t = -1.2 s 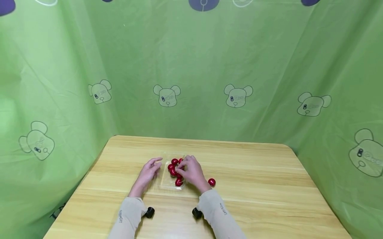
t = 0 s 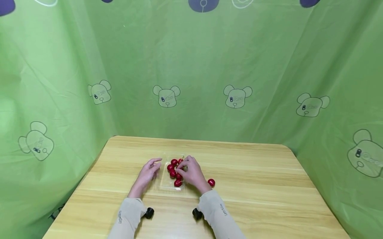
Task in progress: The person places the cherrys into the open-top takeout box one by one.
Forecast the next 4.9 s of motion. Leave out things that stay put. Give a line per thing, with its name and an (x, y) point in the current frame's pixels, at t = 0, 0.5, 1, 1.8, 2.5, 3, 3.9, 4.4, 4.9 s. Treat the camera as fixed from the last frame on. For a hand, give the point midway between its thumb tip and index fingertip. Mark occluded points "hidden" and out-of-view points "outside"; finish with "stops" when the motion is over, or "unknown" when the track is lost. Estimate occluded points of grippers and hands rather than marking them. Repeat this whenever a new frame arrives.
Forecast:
red cherry with stem: (211, 183) (211, 183) (211, 183) (211, 183) (211, 180) (210, 179) (208, 177) (210, 175) (208, 172)
right hand: (186, 169) (191, 164) (207, 166) (214, 183) (214, 183) (215, 176) (220, 174) (226, 176) (223, 173)

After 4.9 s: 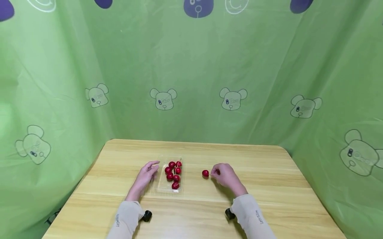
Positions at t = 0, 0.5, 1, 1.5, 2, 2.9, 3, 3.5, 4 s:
red cherry with stem: (205, 173) (204, 170) (200, 168) (198, 166) (195, 165) (185, 169) (184, 169) (175, 173) (170, 179)
right hand: (220, 175) (220, 172) (216, 169) (213, 168) (210, 167) (198, 167) (197, 167) (189, 171) (183, 175)

